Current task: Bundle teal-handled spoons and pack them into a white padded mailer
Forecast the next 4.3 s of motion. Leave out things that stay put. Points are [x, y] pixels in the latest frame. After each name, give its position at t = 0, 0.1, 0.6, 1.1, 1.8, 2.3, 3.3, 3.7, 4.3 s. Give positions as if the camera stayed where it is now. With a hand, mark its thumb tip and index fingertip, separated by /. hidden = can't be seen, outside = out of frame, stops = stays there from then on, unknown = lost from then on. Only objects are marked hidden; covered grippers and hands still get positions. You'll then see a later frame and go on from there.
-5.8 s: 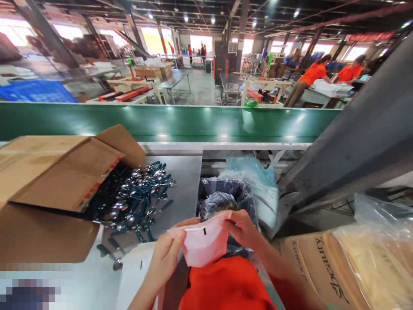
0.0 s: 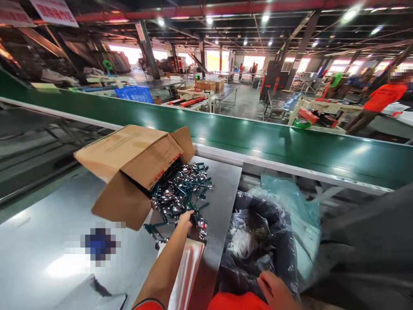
left hand: [192, 205]/[194, 206] [188, 208]/[190, 209] [136, 291]/[165, 262] outside/[156, 303] [172, 286]/[151, 267] [175, 290]/[159, 266] outside outside/[163, 303] outside
right hand: [259, 278]/[260, 291] [257, 277]/[258, 290] [241, 263]/[241, 273] [209, 248]/[207, 248] [195, 218]/[192, 210] [189, 204]/[190, 204] [186, 198]/[189, 196] [192, 193]/[193, 189] [192, 203]/[194, 201]

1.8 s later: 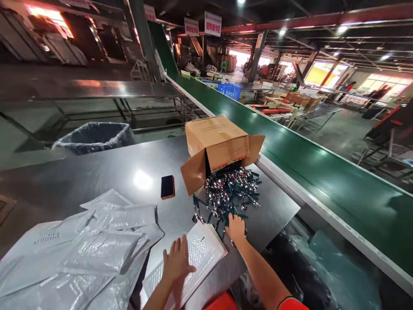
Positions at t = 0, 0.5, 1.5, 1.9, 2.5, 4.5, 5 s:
bunch of teal-handled spoons: hidden hidden hidden [245, 221] [248, 228] [242, 230] [238, 227]
left hand: [189, 270]/[184, 237] [190, 276]/[189, 242] [171, 290]/[175, 280] [178, 285]/[180, 278] [174, 293]/[178, 286] [175, 295]/[178, 286] unknown
right hand: [230, 226]/[230, 216] [231, 209]/[231, 210] [230, 202]/[233, 202] [238, 201]/[240, 199] [232, 209]/[235, 209] [242, 207]/[246, 209] [241, 208]/[246, 209]

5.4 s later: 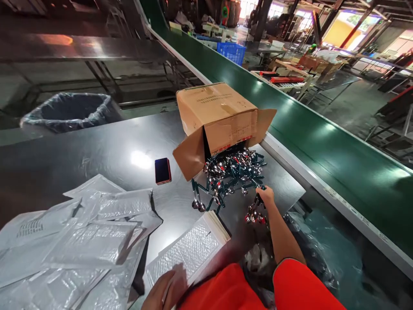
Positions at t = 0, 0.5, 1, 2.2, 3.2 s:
bunch of teal-handled spoons: [257, 208] [288, 215] [275, 282] [222, 263] [222, 259]
right hand: [256, 188]/[258, 190] [291, 198]/[294, 199] [270, 249]/[269, 239] [224, 225]/[227, 220] [227, 227]/[227, 216]

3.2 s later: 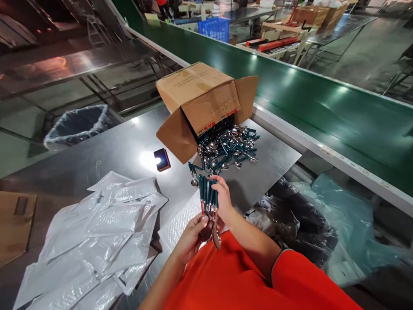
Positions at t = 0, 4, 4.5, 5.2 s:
bunch of teal-handled spoons: [208, 209] hidden [190, 199] [186, 211]
right hand: [211, 186]/[213, 178] [279, 221]/[276, 222] [249, 179]/[241, 183] [191, 199]/[190, 172]

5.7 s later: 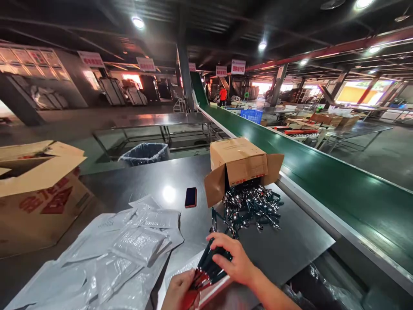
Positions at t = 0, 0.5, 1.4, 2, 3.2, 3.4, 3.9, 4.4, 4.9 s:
bunch of teal-handled spoons: [208, 267] [210, 269] [201, 271] [195, 272] [175, 274] [174, 274] [172, 275] [194, 253] [195, 266]
teal-handled spoon: hidden hidden hidden hidden hidden hidden [240, 229] [205, 256] hidden
left hand: [195, 266]/[199, 289] [209, 263]/[207, 273] unknown
right hand: [213, 259]/[208, 250] [217, 251]/[210, 242] [214, 262]/[209, 248] [209, 266]/[212, 266] [218, 226]/[213, 229] [228, 230]/[224, 233] [241, 228]/[238, 226] [210, 255]/[209, 241] [208, 253]/[210, 240]

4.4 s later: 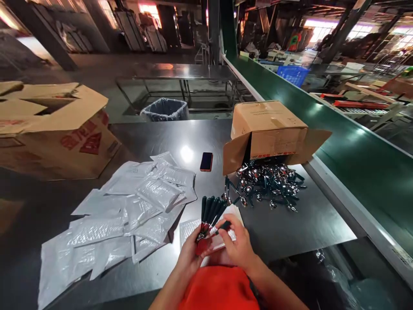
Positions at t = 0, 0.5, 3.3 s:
bunch of teal-handled spoons: [208, 220] [208, 233] [227, 248]
left hand: [204, 225]/[208, 228] [203, 234]/[204, 240] unknown
right hand: [225, 228]/[226, 216] [223, 226]/[226, 214] [240, 233]/[243, 232]

